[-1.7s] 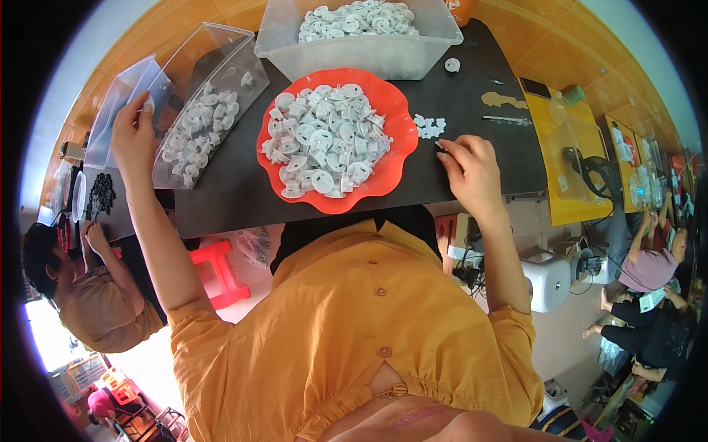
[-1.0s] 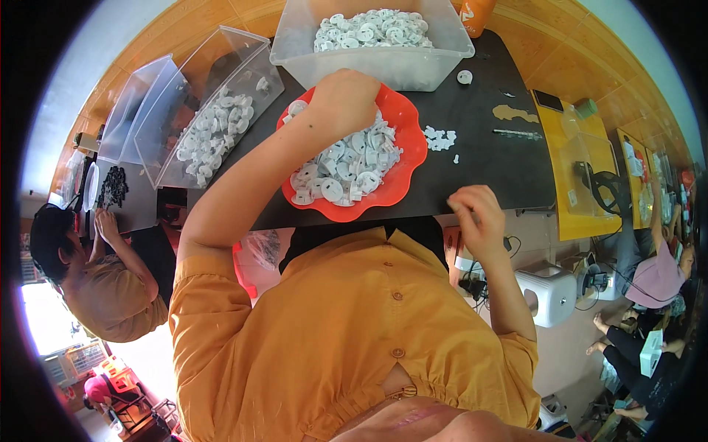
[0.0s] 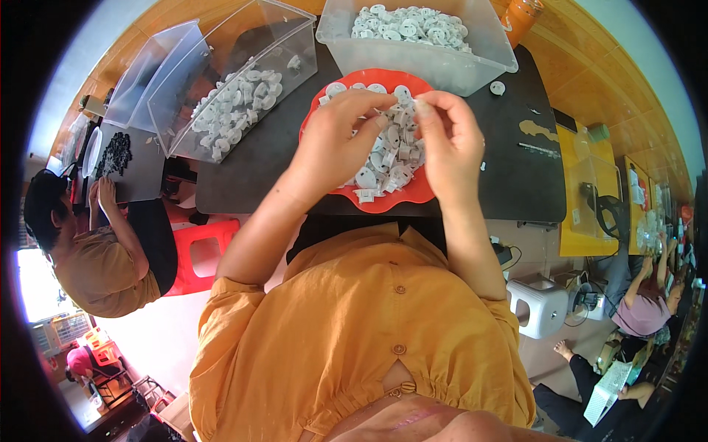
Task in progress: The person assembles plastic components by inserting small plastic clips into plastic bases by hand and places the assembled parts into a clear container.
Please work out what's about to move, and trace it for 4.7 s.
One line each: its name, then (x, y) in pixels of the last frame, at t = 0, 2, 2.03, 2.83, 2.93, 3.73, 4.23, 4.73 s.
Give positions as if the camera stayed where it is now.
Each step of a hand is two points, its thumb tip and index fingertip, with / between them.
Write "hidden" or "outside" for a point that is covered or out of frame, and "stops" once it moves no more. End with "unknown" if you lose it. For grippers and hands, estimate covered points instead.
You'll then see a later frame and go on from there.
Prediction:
small white plastic clip: (482, 166) (482, 166) (482, 166) (473, 191) (470, 203) hidden hidden hidden
left hand: (384, 122)/(391, 103) (395, 173)/(401, 132) (394, 172)/(400, 131) (266, 80)/(264, 56) (345, 139)/(356, 119) (381, 146)/(392, 130) (362, 134)/(381, 121) (379, 158)/(380, 130)
right hand: (419, 107)/(419, 102) (404, 151)/(400, 155) (403, 152)/(400, 155) (469, 220)/(479, 198) (469, 228)/(476, 212) (412, 153)/(409, 149) (400, 139)/(405, 137) (404, 143)/(404, 142)

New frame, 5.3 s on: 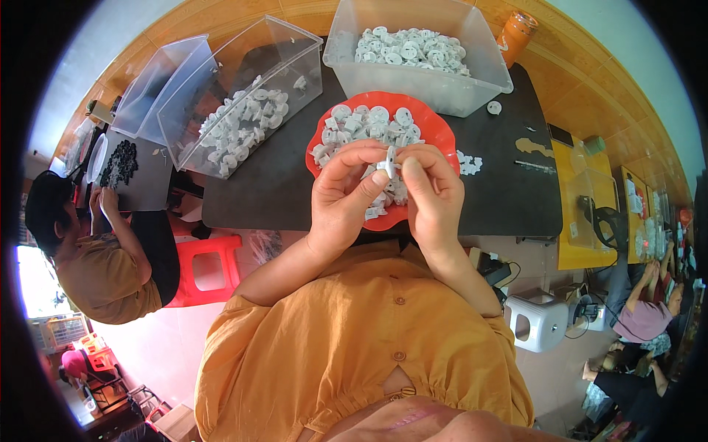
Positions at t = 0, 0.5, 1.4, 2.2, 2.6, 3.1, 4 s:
left hand: (383, 179)/(380, 156) (372, 174)/(371, 155) (383, 163)/(391, 152) (388, 151)/(403, 141) (385, 153)/(402, 146) (389, 156)/(407, 147) (372, 167)/(382, 153)
right hand: (401, 168)/(401, 162) (407, 167)/(405, 162) (466, 241)/(466, 229) (419, 170)/(425, 161) (412, 171)/(418, 165) (408, 174)/(413, 167) (500, 192)/(503, 180)

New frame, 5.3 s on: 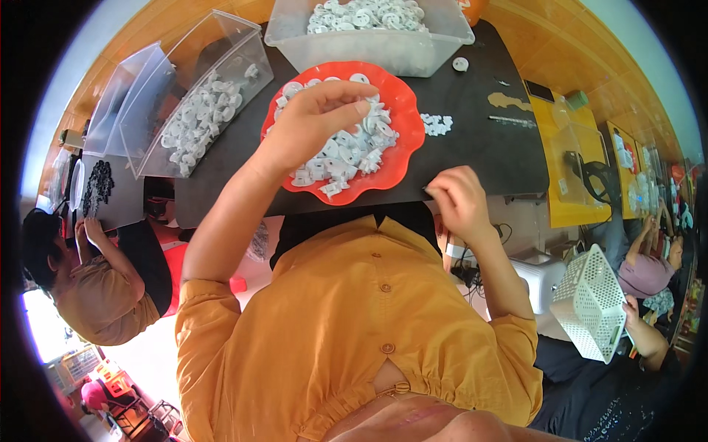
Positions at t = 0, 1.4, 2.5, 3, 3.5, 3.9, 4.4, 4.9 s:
round white plastic base: hidden (352, 126) (346, 136) (338, 126) (332, 126) (334, 126) (303, 116) hidden
left hand: (364, 107)/(373, 99) (327, 121)/(349, 117) (318, 129)/(341, 120) (318, 131)/(335, 112) (319, 131)/(331, 115) (320, 129)/(332, 114) (293, 122)/(301, 106) (180, 90)/(173, 76)
right hand: (431, 190)/(436, 186) (367, 118)/(368, 117) (357, 112)/(355, 101) (353, 125)/(356, 119) (345, 126)/(346, 119) (344, 127)/(347, 123) (350, 122)/(348, 106) (461, 117)/(461, 114)

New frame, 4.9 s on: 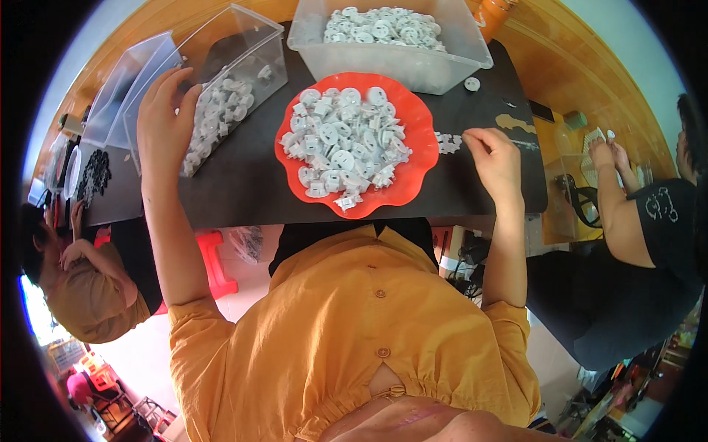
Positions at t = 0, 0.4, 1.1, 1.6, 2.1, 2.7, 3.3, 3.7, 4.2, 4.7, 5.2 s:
round white plastic base: hidden hidden hidden (370, 135) (372, 149) (377, 160) (388, 165) (386, 163) (380, 158) (389, 170) (385, 171)
small white plastic clip: hidden hidden hidden hidden hidden hidden hidden (454, 208) (441, 197) (423, 183) (400, 165)
left hand: (194, 85)/(188, 70) (361, 144)/(365, 131) (369, 144)/(376, 131) (365, 134)/(373, 128) (359, 143)/(366, 137) (364, 157)/(378, 142) (376, 161)/(385, 151) (375, 163)/(386, 144) (368, 160)/(381, 138) (393, 190)/(398, 150) (387, 193)/(391, 150)
right hand: (471, 138)/(471, 135) (473, 153)/(470, 147) (463, 159)/(462, 153) (461, 150)/(460, 141) (469, 143)/(460, 136) (472, 185)/(469, 176) (451, 216)/(458, 201) (455, 206)/(461, 204) (457, 220)/(459, 213) (399, 178)/(404, 167) (400, 174)/(402, 165)

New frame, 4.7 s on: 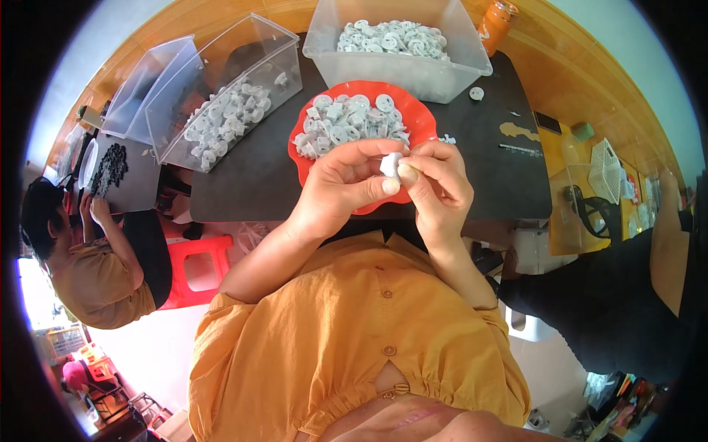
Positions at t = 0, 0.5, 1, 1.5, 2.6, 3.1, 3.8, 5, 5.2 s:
round white plastic base: (391, 165) (387, 167) (381, 173) (377, 173) (367, 167) (233, 84) hidden hidden hidden
small white plastic clip: (425, 181) (402, 162) (394, 170) hidden hidden hidden hidden hidden hidden
left hand: (394, 183)/(400, 147) (389, 186)/(393, 146) (384, 190)/(392, 157) (379, 193)/(387, 155) (371, 186)/(375, 149) (240, 96)/(231, 65) (375, 100)/(367, 93) (375, 166)/(371, 129) (378, 167)/(371, 131)
right hand: (400, 173)/(405, 162) (402, 171)/(403, 162) (395, 178)/(397, 167) (393, 173)/(395, 165) (377, 171)/(379, 166) (457, 169)/(457, 169) (457, 216)/(457, 210) (383, 147)/(388, 144) (383, 149)/(386, 146)

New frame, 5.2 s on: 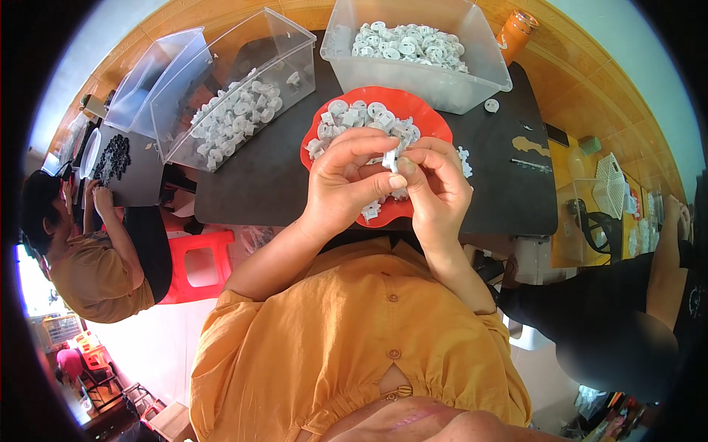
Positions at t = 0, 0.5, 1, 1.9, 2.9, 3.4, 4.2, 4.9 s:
round white plastic base: hidden hidden hidden hidden (401, 173) (398, 177) (395, 179) (187, 80)
small white plastic clip: (466, 206) (466, 206) (466, 206) (466, 206) (416, 174) hidden hidden hidden
left hand: (395, 183)/(391, 146) (395, 187)/(392, 149) (201, 66)/(187, 48) (408, 157)/(409, 154) (392, 189)/(402, 147) (385, 183)/(401, 155) (380, 176)/(399, 159) (184, 86)/(181, 66)
right hand: (403, 165)/(405, 162) (408, 168)/(408, 164) (472, 208)/(474, 203) (470, 225)/(463, 212) (425, 179)/(427, 173) (407, 183)/(412, 177) (405, 181)/(406, 178) (477, 194)/(479, 190)

